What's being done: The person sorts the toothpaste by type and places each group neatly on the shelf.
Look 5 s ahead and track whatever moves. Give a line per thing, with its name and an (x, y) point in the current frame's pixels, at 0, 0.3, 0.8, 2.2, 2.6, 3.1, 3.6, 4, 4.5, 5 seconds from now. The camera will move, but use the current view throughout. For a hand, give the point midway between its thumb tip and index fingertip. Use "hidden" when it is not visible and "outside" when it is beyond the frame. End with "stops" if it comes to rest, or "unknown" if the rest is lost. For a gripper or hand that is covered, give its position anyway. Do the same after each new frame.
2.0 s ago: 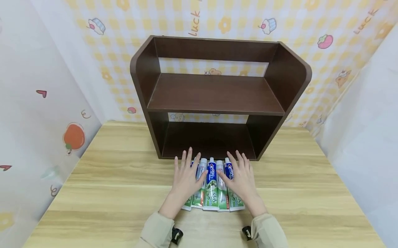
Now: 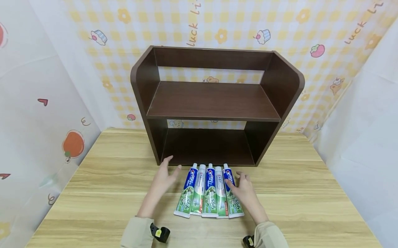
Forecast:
left hand: (173, 161) (169, 160) (163, 159) (148, 150) (150, 146) (151, 143) stops
right hand: (230, 177) (230, 179) (230, 179) (230, 181) (230, 181) (230, 182) (230, 183) stops

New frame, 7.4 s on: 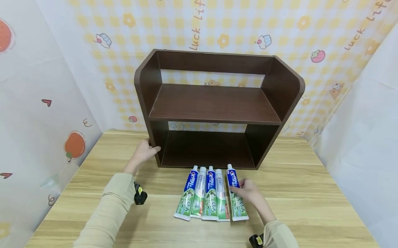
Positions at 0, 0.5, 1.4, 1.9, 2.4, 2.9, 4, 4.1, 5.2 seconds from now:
blue and green Crest toothpaste tube: (235, 194) (238, 190) (243, 183) (245, 181) (246, 176) (250, 175) (252, 168) (252, 167) (255, 156)
right hand: (233, 191) (235, 187) (240, 179) (243, 176) (244, 172) (248, 169) (249, 163) (249, 162) (252, 150)

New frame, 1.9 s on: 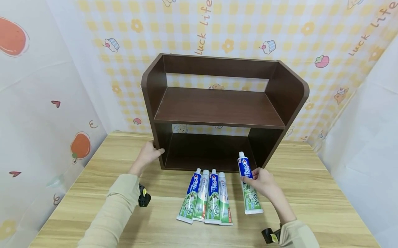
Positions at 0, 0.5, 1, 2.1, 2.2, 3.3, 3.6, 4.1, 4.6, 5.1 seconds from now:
blue and green Crest toothpaste tube: (248, 184) (250, 180) (253, 178) (256, 171) (256, 170) (259, 159) (260, 155) (261, 143) (260, 134) (259, 126)
right hand: (246, 179) (248, 175) (251, 172) (253, 166) (253, 165) (256, 153) (258, 148) (259, 138) (258, 129) (257, 119)

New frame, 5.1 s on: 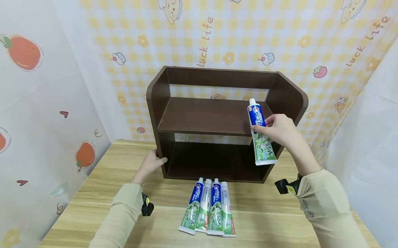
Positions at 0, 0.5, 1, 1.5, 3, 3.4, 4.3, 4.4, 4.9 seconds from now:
blue and green Crest toothpaste tube: (260, 133) (258, 125) (258, 118) (261, 111) (259, 112) (259, 115) stops
right hand: (258, 127) (255, 119) (256, 113) (259, 108) (257, 106) (256, 109) stops

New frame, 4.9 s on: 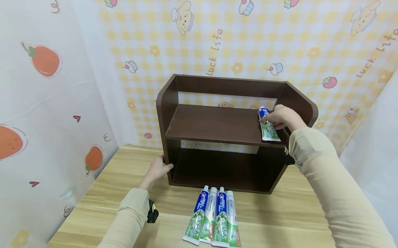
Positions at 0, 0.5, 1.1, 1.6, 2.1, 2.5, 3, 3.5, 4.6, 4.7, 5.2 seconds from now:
right hand: (265, 119) (266, 119) (264, 123) (261, 130) (256, 139) (252, 149) (248, 158) (244, 169) (241, 181) (241, 182) (240, 186)

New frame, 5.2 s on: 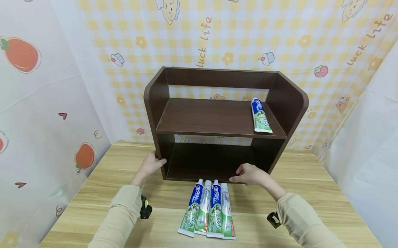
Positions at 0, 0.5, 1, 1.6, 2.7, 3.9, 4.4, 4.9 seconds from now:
silver and green toothpaste tube: (226, 211) (226, 211) (226, 211) (226, 211) (226, 211) (226, 213) (232, 207) (238, 188)
right hand: (233, 179) (231, 188) (228, 196) (227, 202) (223, 205) (224, 206) (230, 199) (238, 181)

